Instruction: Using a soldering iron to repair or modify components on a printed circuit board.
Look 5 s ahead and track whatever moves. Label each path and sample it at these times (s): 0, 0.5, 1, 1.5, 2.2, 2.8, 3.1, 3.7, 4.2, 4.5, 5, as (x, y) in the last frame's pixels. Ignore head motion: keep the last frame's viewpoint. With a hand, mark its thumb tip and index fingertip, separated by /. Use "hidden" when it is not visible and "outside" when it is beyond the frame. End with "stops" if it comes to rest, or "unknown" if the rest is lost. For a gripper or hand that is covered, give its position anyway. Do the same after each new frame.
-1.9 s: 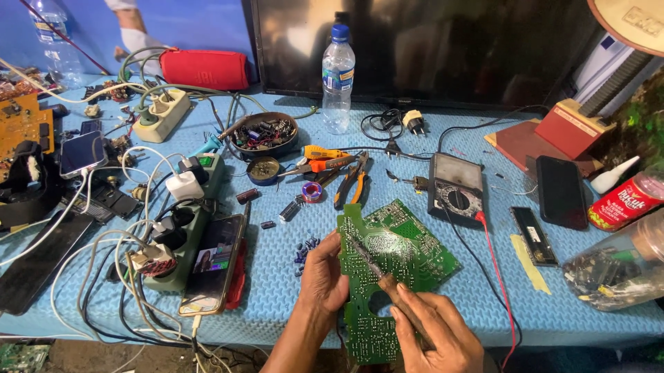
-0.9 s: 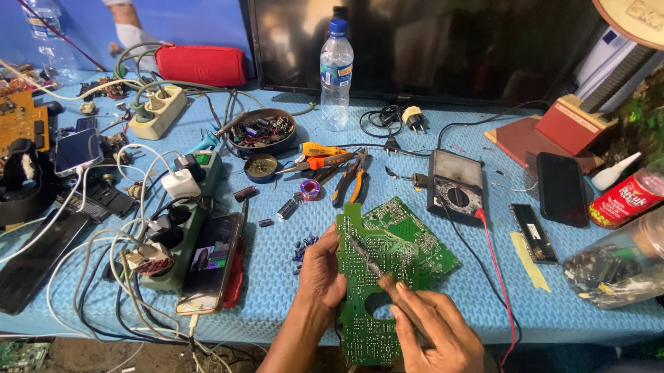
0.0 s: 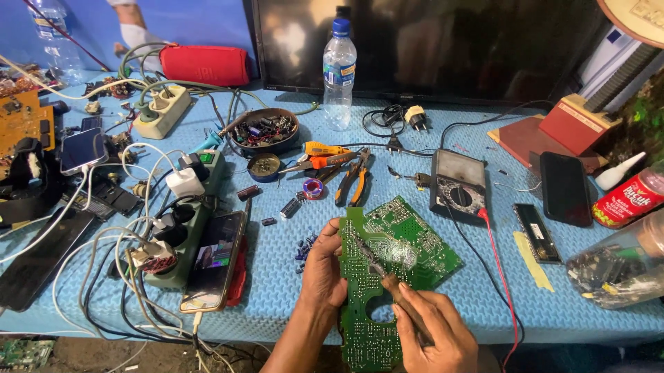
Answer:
green circuit board with round cutout: (373, 288) (374, 285) (379, 273) (376, 276) stops
soldering iron with brown handle: (392, 285) (397, 275) (404, 249) (395, 273) (387, 277) (386, 276) (385, 276) (390, 274) stops
left hand: (352, 238)/(349, 226) (339, 233)/(342, 227) (341, 225)/(347, 220) (342, 230)/(342, 223) (341, 234)/(347, 223) (341, 235)/(345, 219) (341, 235)/(344, 227) (345, 234)/(345, 226) (329, 229)/(339, 228) (327, 226)/(331, 235) (330, 224)/(334, 232)
right hand: (397, 304)/(402, 286) (399, 297)/(410, 275) (405, 271)/(413, 246) (400, 292)/(402, 270) (393, 299)/(394, 274) stops

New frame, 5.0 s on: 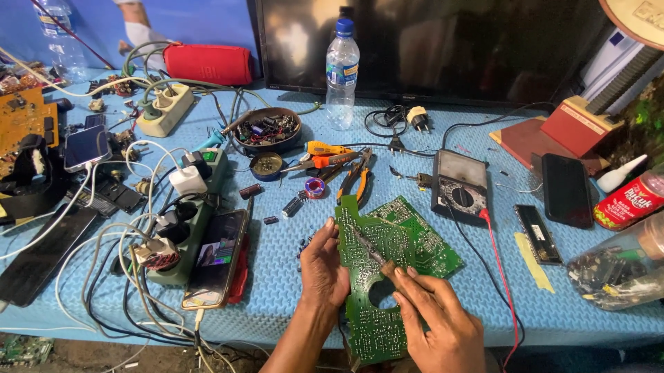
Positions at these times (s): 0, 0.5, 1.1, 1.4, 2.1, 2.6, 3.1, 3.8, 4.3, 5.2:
soldering iron with brown handle: (391, 271) (391, 272) (392, 272) (393, 271) (388, 271) (387, 271) (386, 272) (390, 272) (400, 266) (417, 267)
left hand: (332, 223)/(336, 231) (332, 223)/(335, 228) (334, 224)/(334, 222) (337, 225)/(340, 220) (341, 232)/(345, 215) (344, 229)/(346, 226) (344, 231)/(347, 220) (340, 226)/(338, 217) (326, 227)/(324, 219) (350, 229)/(347, 223)
right hand: (398, 295)/(397, 271) (399, 294)/(398, 272) (398, 296)/(398, 271) (398, 296)/(398, 270) (394, 295)/(394, 270) (393, 295)/(393, 271) (394, 296)/(394, 271) (394, 297)/(397, 271) (400, 291)/(401, 272) (410, 293)/(433, 286)

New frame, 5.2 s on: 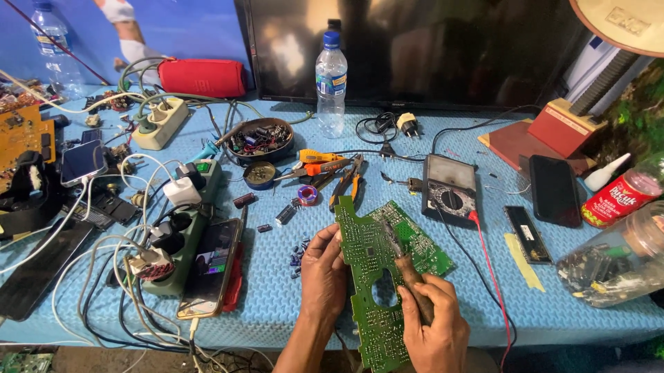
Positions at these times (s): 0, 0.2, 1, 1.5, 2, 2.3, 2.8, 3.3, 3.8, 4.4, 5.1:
green circuit board with round cutout: (376, 278) (377, 276) (407, 283) (415, 276) (416, 276) (389, 283) (368, 285) (365, 290) stops
soldering iron with brown handle: (407, 269) (407, 269) (427, 263) (431, 262) (434, 264) (418, 272) (390, 282) (380, 284) (372, 286) (372, 283) (377, 281)
left hand: (341, 235)/(338, 229) (343, 233)/(342, 229) (391, 244)/(380, 229) (388, 257)/(385, 238) (385, 235)/(385, 217) (354, 223)/(361, 226) (338, 235)/(338, 236) (331, 240)/(337, 239) (331, 242)/(333, 237) stops
right hand: (400, 295)/(422, 288) (401, 294)/(418, 289) (423, 288)/(449, 287) (428, 287)/(451, 282) (429, 286)/(453, 280) (415, 296)/(436, 287) (390, 303)/(398, 284) (382, 302)/(386, 286) (377, 305)/(379, 289) (379, 304)/(379, 285) (388, 305)/(383, 282)

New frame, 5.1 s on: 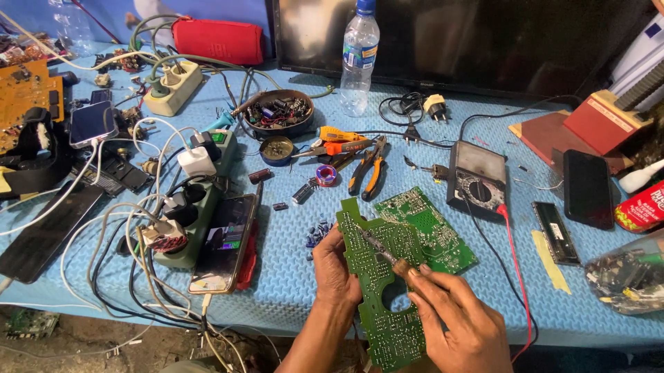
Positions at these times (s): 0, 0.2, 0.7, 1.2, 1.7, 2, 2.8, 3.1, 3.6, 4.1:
left hand: (354, 228)/(353, 225) (354, 227)/(350, 227) (356, 231)/(354, 228) (358, 232)/(356, 213) (337, 219)/(348, 211) (339, 216)/(354, 209) (343, 214)/(354, 206) (343, 213)/(356, 207) (342, 213)/(361, 206) (342, 213)/(363, 210)
right hand: (413, 297)/(411, 273) (417, 291)/(414, 269) (425, 290)/(418, 266) (427, 289)/(418, 265) (429, 287)/(421, 266) (429, 287)/(420, 265) (429, 291)/(424, 272) stops

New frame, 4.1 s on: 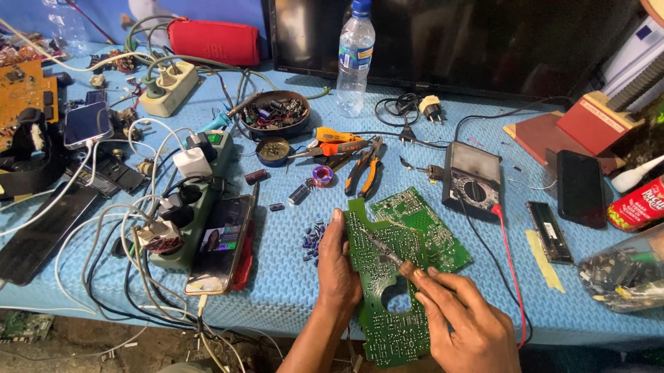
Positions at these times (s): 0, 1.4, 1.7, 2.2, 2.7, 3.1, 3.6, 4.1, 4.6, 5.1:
soldering iron with brown handle: (410, 271) (409, 273) (407, 275) (413, 278) (410, 276) (407, 276) (396, 277) (395, 280) (397, 280) (405, 280)
right hand: (422, 293)/(417, 274) (422, 291)/(418, 277) (420, 293)/(417, 278) (420, 299)/(424, 282) (418, 295)/(420, 279) (414, 296)/(416, 280) (403, 296)/(404, 277) (402, 301)/(405, 280) (404, 299)/(406, 280) (410, 299)/(414, 282)

